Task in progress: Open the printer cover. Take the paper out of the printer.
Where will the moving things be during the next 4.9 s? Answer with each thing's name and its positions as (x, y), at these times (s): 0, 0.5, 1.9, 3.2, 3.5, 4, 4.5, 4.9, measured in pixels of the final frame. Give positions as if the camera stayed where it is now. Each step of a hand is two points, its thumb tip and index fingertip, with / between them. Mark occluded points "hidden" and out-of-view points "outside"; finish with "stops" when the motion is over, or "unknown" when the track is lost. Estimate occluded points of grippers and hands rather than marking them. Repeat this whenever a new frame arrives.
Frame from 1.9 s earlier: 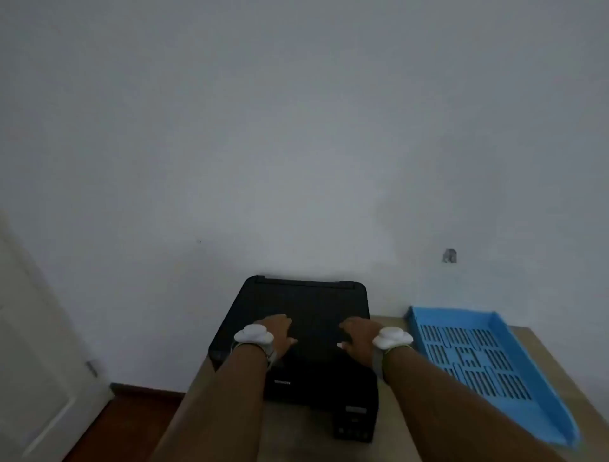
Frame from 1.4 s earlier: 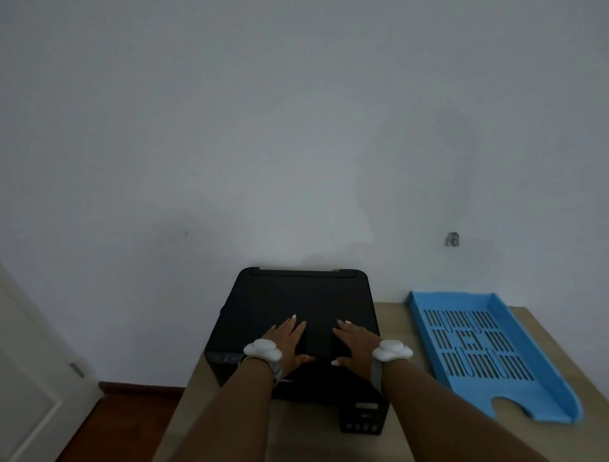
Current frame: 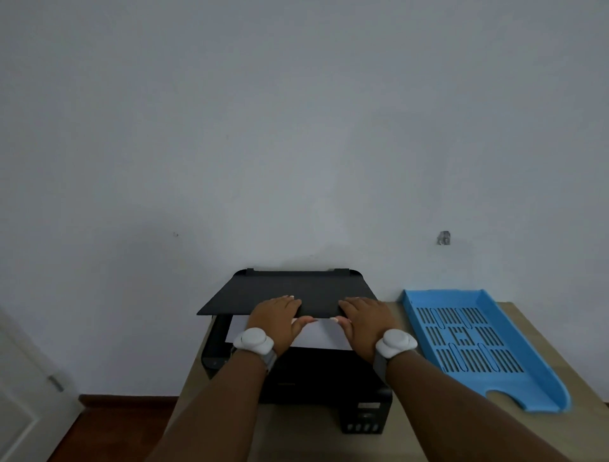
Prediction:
black printer cover with white lining: (290, 293) (296, 274) (302, 237) stops
left hand: (314, 314)/(299, 296) (313, 276)/(293, 279) (299, 220)/(279, 202) (287, 217)/(283, 196) (286, 237)/(288, 224) (280, 278)/(274, 270) (281, 296)/(272, 276) (279, 298)/(269, 279)
right hand: (337, 315)/(340, 303) (343, 311)/(345, 279) (335, 229)/(337, 199) (335, 210)/(335, 187) (336, 219)/(333, 196) (328, 278)/(324, 267) (327, 289)/(327, 271) (324, 293)/(328, 279)

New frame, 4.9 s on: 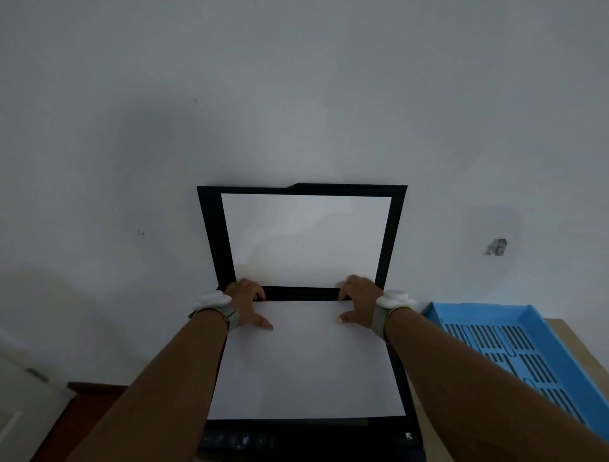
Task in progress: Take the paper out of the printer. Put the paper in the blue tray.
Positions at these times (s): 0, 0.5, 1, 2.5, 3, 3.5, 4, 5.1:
white sheet of paper: (305, 354) (305, 355) (302, 351) (311, 242) (357, 240) (441, 240) (533, 256) (566, 339)
left hand: (275, 325)/(263, 295) (274, 323)/(266, 296) (263, 298)/(256, 292) (263, 295)/(259, 295) (298, 295)/(294, 294) (368, 293)/(352, 291) (446, 306)/(427, 302) (510, 377)/(494, 376)
right hand: (335, 319)/(339, 297) (334, 322)/(338, 294) (350, 299)/(345, 294) (371, 279)/(371, 280) (406, 278)/(403, 281) (473, 280)/(466, 282) (549, 295)/(538, 297) (600, 372)/(591, 376)

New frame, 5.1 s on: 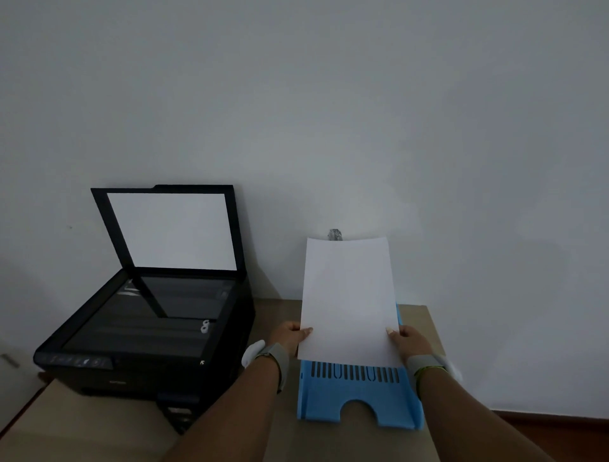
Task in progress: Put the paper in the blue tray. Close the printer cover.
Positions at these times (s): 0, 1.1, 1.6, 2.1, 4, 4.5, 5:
white sheet of paper: (349, 299) (353, 350) (354, 356) (355, 358) (348, 362) stops
left hand: (311, 331)/(308, 333) (319, 358)/(315, 360) (320, 365)/(315, 367) (318, 356)/(311, 369) (271, 309)/(272, 317) (225, 269)/(223, 259) (165, 242)/(164, 232)
right hand: (388, 330)/(389, 336) (390, 361)/(394, 365) (389, 367)/(392, 373) (387, 370)/(388, 376) (339, 322)/(348, 313) (279, 276)/(283, 259) (222, 248)/(228, 225)

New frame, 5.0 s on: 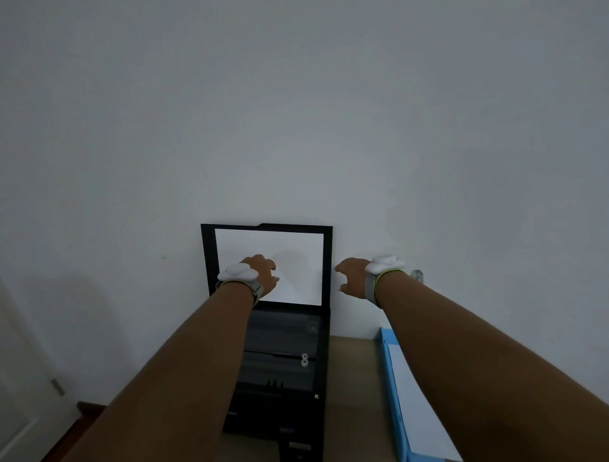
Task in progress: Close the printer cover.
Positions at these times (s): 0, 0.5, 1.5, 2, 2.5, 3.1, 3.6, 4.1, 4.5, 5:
black printer cover with white lining: (274, 259) (274, 259) (266, 264) (265, 266) (259, 272) (260, 287) (255, 306) (249, 325) (249, 334) (253, 339)
left hand: (277, 275)/(271, 266) (244, 262)/(241, 251) (242, 246)/(238, 221) (250, 239)/(239, 229) (247, 249)/(232, 256) (253, 282)/(230, 290) (257, 315)/(242, 314) (253, 356)/(258, 327) (250, 376)/(257, 340) (248, 391)/(258, 350)
right hand: (338, 284)/(336, 263) (303, 272)/(304, 249) (291, 249)/(298, 220) (292, 240)/(295, 222) (281, 252)/(290, 251) (271, 282)/(287, 286) (265, 320)/(282, 315) (263, 362)/(277, 333) (262, 381)/(275, 344) (263, 394)/(274, 353)

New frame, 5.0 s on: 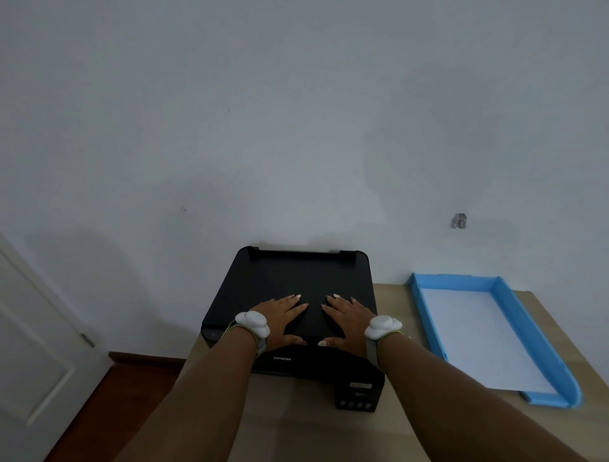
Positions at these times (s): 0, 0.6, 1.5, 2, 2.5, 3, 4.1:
left hand: (303, 338)/(305, 299) (303, 338)/(305, 302) (295, 293)/(284, 269) (292, 267)/(283, 243) (293, 261)/(284, 244) (294, 260)/(288, 246) (291, 262)/(286, 251)
right hand: (320, 341)/(322, 302) (320, 339)/(324, 304) (321, 299)/(330, 277) (325, 271)/(337, 249) (327, 261)/(337, 247) (328, 257)/(336, 248) (331, 263)/(337, 253)

